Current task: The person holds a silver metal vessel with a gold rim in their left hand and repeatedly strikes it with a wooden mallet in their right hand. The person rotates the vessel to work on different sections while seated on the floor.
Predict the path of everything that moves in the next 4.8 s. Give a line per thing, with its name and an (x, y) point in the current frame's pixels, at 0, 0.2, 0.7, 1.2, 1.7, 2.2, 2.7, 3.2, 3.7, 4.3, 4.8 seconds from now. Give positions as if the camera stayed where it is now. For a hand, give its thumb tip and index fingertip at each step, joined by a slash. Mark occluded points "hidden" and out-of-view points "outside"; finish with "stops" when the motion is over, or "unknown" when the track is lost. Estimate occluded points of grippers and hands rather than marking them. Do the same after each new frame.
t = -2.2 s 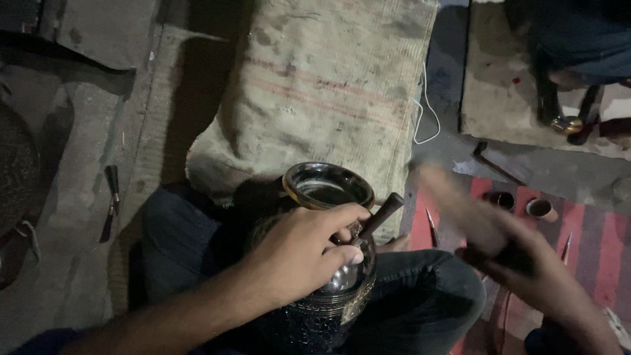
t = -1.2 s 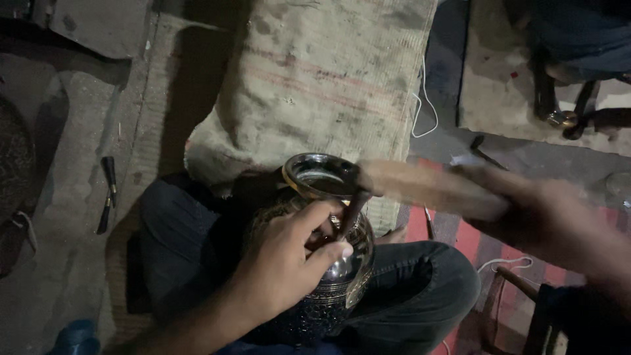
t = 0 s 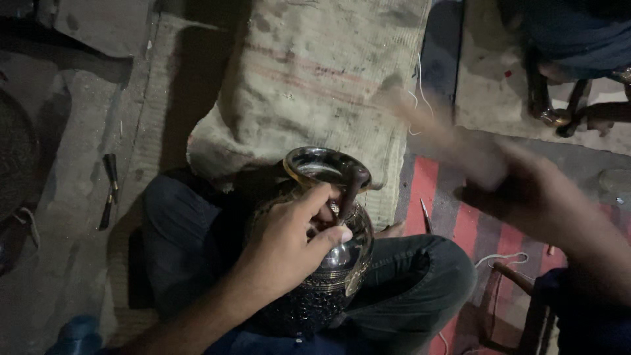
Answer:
flat wooden mallet: (461, 153) (453, 190) (399, 271) (485, 291) (458, 315) (446, 257) (488, 213) (458, 191) (439, 223) (480, 268) (458, 268)
dark-handled engraving chisel: (349, 197) (349, 191) (399, 226) (403, 241) (397, 251) (393, 220) (383, 206) (368, 192) (382, 203) (400, 241) (398, 235)
left hand: (350, 231)/(345, 202) (354, 221)/(344, 195) (368, 250)/(385, 227) (367, 253)/(400, 231) (359, 257)/(392, 244) (361, 246)/(383, 230) (359, 233)/(372, 206) (353, 227)/(356, 199) (360, 236)/(369, 208) (364, 259)/(391, 234) (359, 257)/(383, 237)
right hand: (461, 191)/(455, 140) (478, 227)/(477, 178) (399, 313)/(412, 264) (427, 309)/(455, 285) (418, 310)/(449, 297) (435, 292)/(462, 252) (457, 260)/(473, 220) (457, 222)/(457, 167) (443, 259)/(453, 207) (445, 292)/(475, 264) (440, 291)/(462, 267)

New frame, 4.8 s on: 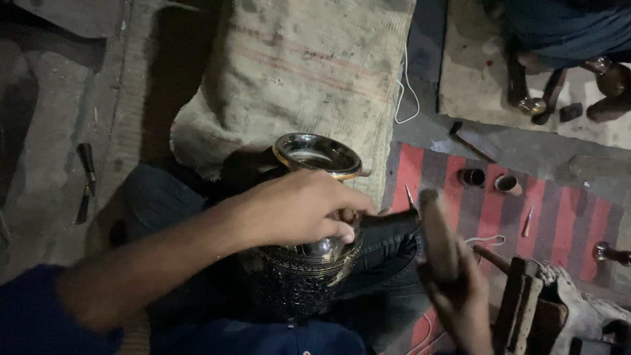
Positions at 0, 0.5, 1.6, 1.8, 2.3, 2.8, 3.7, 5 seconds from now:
flat wooden mallet: (442, 251) (490, 181) (467, 164) (458, 184) (488, 254) (468, 231) (518, 140) (469, 165)
dark-handled engraving chisel: (386, 220) (367, 193) (354, 183) (360, 187) (390, 228) (378, 210) (348, 190) (336, 188)
left hand: (349, 242)/(372, 223) (348, 224)/(355, 194) (346, 221)/(341, 193) (350, 224)/(351, 191) (356, 252)/(385, 223) (348, 239)/(363, 210) (345, 227)/(343, 188) (337, 223)/(334, 194)
right hand: (425, 274)/(446, 250) (455, 240)/(464, 189) (462, 196)/(467, 162) (476, 192)/(476, 169) (435, 280)/(451, 257) (450, 259)/(466, 230) (483, 200)/(489, 159) (473, 198)/(465, 147)

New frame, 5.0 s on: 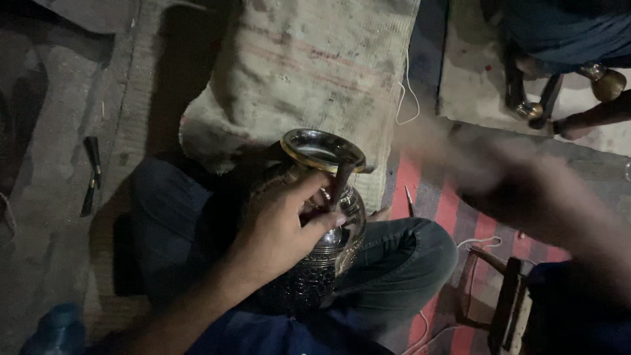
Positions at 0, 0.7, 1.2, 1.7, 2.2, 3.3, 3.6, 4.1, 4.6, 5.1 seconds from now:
flat wooden mallet: (468, 166) (435, 74) (426, 117) (460, 149) (446, 218) (436, 158) (459, 106) (408, 101) (446, 121) (463, 221)
dark-handled engraving chisel: (339, 185) (313, 163) (339, 159) (364, 171) (384, 200) (367, 167) (344, 164) (318, 170) (349, 173) (390, 214)
left hand: (339, 219)/(336, 191) (332, 191)/(313, 159) (344, 197)/(334, 148) (348, 209)/(359, 166) (355, 227)/(385, 198) (353, 204)/(361, 161) (346, 200)/(341, 159) (335, 202)/(315, 169) (348, 210)/(345, 160) (352, 235)/(384, 205)
right hand: (471, 198)/(465, 147) (424, 140)/(419, 84) (440, 163)/(431, 121) (434, 194)/(443, 162) (440, 248)/(455, 225) (446, 186)/(444, 150) (449, 164)/(442, 130) (438, 129)/(424, 83) (443, 167)/(450, 138) (448, 241)/(456, 225)

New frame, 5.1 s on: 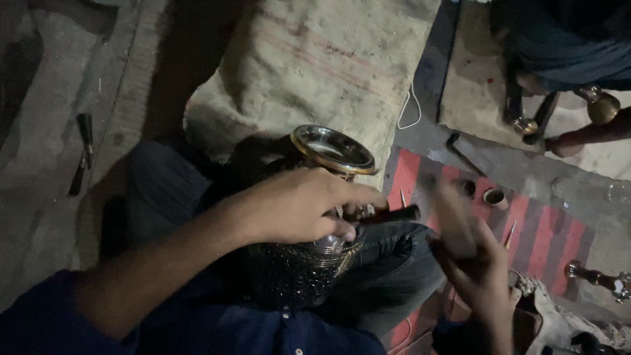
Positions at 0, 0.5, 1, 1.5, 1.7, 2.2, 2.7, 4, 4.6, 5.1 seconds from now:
flat wooden mallet: (456, 229) (417, 203) (444, 91) (420, 121) (409, 137) (419, 89) (403, 134) (439, 273) (420, 218) (450, 121)
dark-handled engraving chisel: (388, 217) (330, 167) (338, 165) (312, 182) (299, 193) (302, 193) (306, 195) (385, 235) (313, 175) (324, 178)
left hand: (349, 235)/(383, 208) (337, 204)/(335, 161) (340, 200)/(335, 163) (331, 211)/(312, 179) (324, 214)/(303, 197) (327, 216)/(308, 198) (329, 217)/(300, 180) (346, 251)/(385, 228) (326, 210)/(319, 175) (335, 214)/(328, 174)
right hand: (440, 247)/(449, 232) (426, 227)/(439, 193) (442, 157)/(446, 107) (447, 137)/(434, 84) (451, 143)/(427, 100) (470, 132)/(466, 66) (449, 143)/(431, 94) (420, 279)/(449, 263) (438, 231)/(438, 198) (454, 159)/(444, 112)

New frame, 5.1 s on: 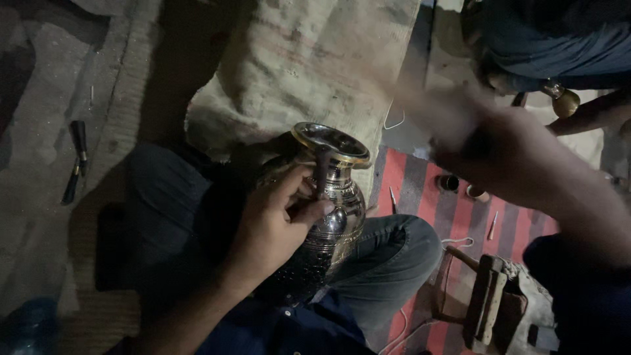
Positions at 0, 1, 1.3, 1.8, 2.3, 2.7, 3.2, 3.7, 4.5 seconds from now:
flat wooden mallet: (434, 116) (416, 171) (389, 256) (430, 310) (410, 325) (413, 278) (478, 138) (424, 195) (379, 271)
dark-handled engraving chisel: (321, 174) (296, 173) (368, 207) (375, 247) (370, 260) (351, 190) (307, 185) (338, 190) (373, 229)
left hand: (333, 207)/(325, 169) (318, 199)/(306, 177) (338, 234)/(354, 210) (341, 253)/(374, 242) (333, 255)/(367, 253) (341, 221)/(356, 180) (321, 212)/(314, 184) (335, 213)/(341, 184) (339, 239)/(375, 227)
right hand: (439, 151)/(428, 108) (451, 204)/(450, 147) (372, 301)/(398, 257) (370, 309)/(393, 295) (379, 308)/(408, 291) (385, 302)/(418, 266) (422, 207)/(438, 137) (444, 214)/(446, 165) (366, 298)/(396, 265)

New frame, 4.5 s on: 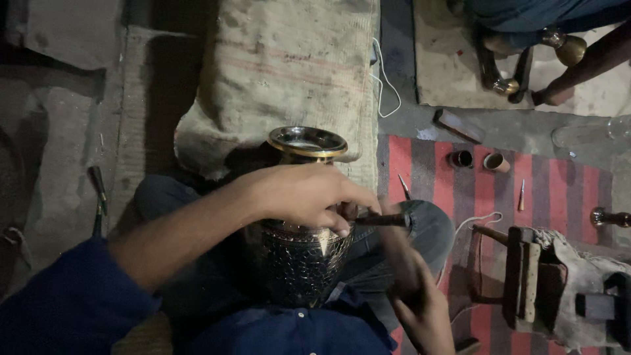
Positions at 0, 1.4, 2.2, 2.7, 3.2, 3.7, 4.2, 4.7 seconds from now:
flat wooden mallet: (402, 261) (448, 113) (443, 217) (436, 237) (410, 207) (415, 198) (399, 163) (422, 190)
dark-handled engraving chisel: (377, 220) (303, 193) (366, 203) (367, 210) (343, 199) (300, 201) (294, 209) (327, 200)
left hand: (344, 235)/(379, 217) (321, 216)/(310, 190) (345, 226)/(360, 195) (339, 232)/(366, 207) (330, 225)/(341, 199) (313, 223)/(301, 198) (314, 225)/(296, 210) (332, 217)/(328, 187)
right hand: (393, 290)/(419, 253) (443, 161)/(419, 123) (435, 264)/(451, 213) (415, 261)/(430, 231) (427, 239)/(432, 191) (442, 207)/(407, 181) (431, 189)/(424, 126) (447, 222)/(446, 167)

